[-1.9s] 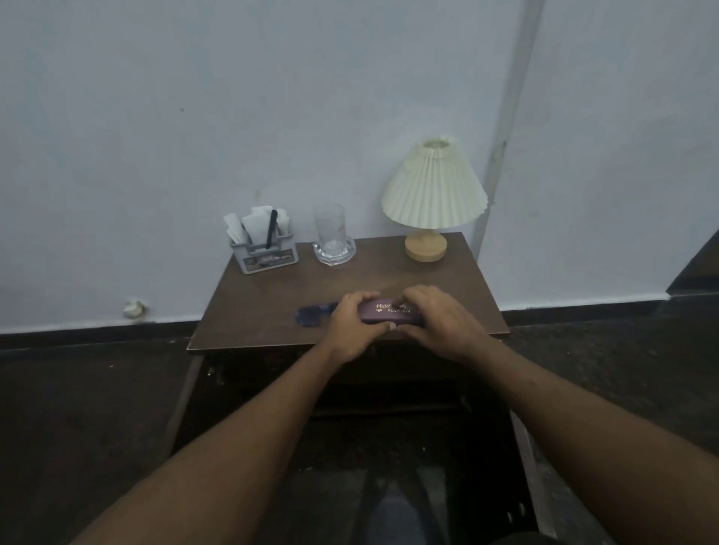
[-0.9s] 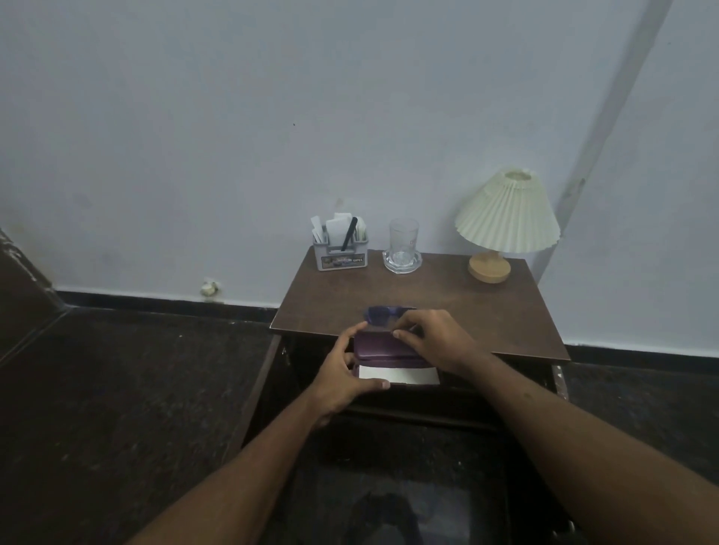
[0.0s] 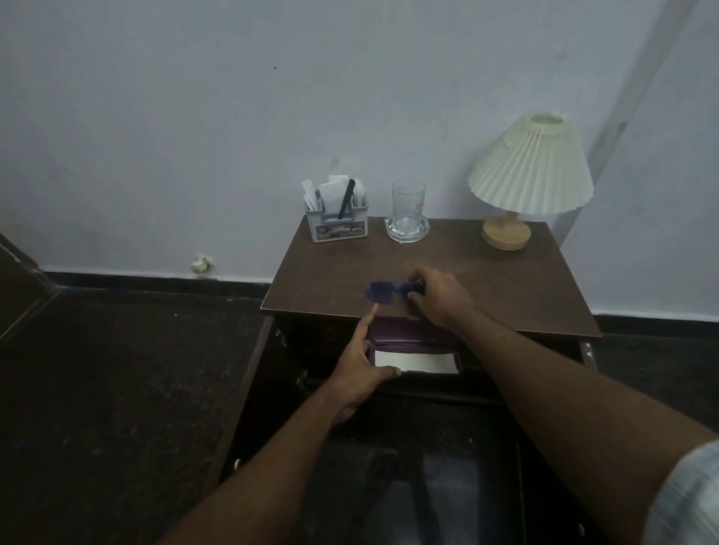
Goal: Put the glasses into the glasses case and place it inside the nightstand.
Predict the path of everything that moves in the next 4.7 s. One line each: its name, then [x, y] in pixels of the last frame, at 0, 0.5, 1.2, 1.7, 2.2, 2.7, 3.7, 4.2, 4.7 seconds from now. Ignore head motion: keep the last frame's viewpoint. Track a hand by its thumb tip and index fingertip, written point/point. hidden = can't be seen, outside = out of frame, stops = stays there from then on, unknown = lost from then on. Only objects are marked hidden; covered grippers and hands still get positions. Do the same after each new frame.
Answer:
purple glasses case: [412, 347] [416, 346] [412, 342] [421, 325] [426, 320] [434, 324] [437, 319] stops
blue glasses: [397, 291] [399, 278] [410, 304] [414, 310] [423, 333] [431, 329] hidden hidden hidden
left hand: [403, 371]/[376, 307] [404, 374]/[377, 306] [398, 369]/[369, 299] [408, 357]/[377, 276] [407, 354]/[387, 269] [407, 345]/[399, 289] [403, 316]/[403, 298] [399, 303]/[403, 304] [397, 303]/[395, 305]
right hand: [411, 295]/[410, 285] [421, 275]/[424, 278] [436, 296]/[432, 298] [444, 307]/[439, 306] [457, 320]/[446, 318] [477, 299]/[490, 300] [468, 309]/[473, 301] [476, 290]/[480, 306] [479, 293]/[480, 311]

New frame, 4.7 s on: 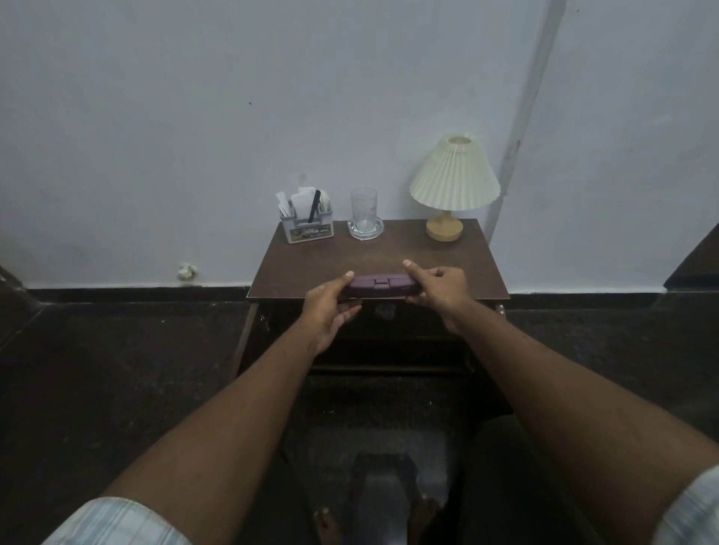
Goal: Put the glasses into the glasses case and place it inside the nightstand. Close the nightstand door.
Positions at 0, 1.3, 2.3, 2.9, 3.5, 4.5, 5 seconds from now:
purple glasses case: [381, 285] [426, 331] hidden [433, 311] stops
brown nightstand door: [256, 343] [256, 343] [256, 343] [256, 343] [258, 388] [291, 378] [307, 361]
brown nightstand door: [490, 388] [490, 388] [490, 388] [490, 388] [496, 405] [459, 389] [447, 368]
left hand: [351, 277]/[352, 280] [404, 344]/[400, 333] [411, 326]/[411, 329] [370, 344]/[372, 335] [237, 380]/[227, 391] [292, 396]/[296, 404] [332, 368]/[334, 375]
right hand: [407, 264]/[411, 279] [446, 329]/[451, 326] [443, 316]/[444, 317] [442, 341]/[449, 324] [481, 388]/[516, 366] [450, 400]/[445, 406] [418, 376]/[420, 388]

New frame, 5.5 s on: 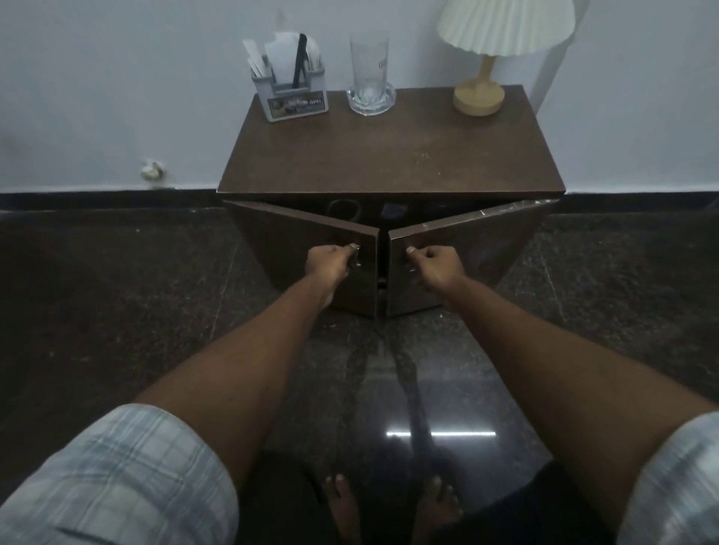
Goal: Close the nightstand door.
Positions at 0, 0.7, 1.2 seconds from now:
left hand: [353, 246]/[354, 254] [363, 217]/[359, 223] [362, 225]/[364, 234]
right hand: [410, 249]/[407, 265] [402, 216]/[406, 240] [394, 222]/[403, 237]

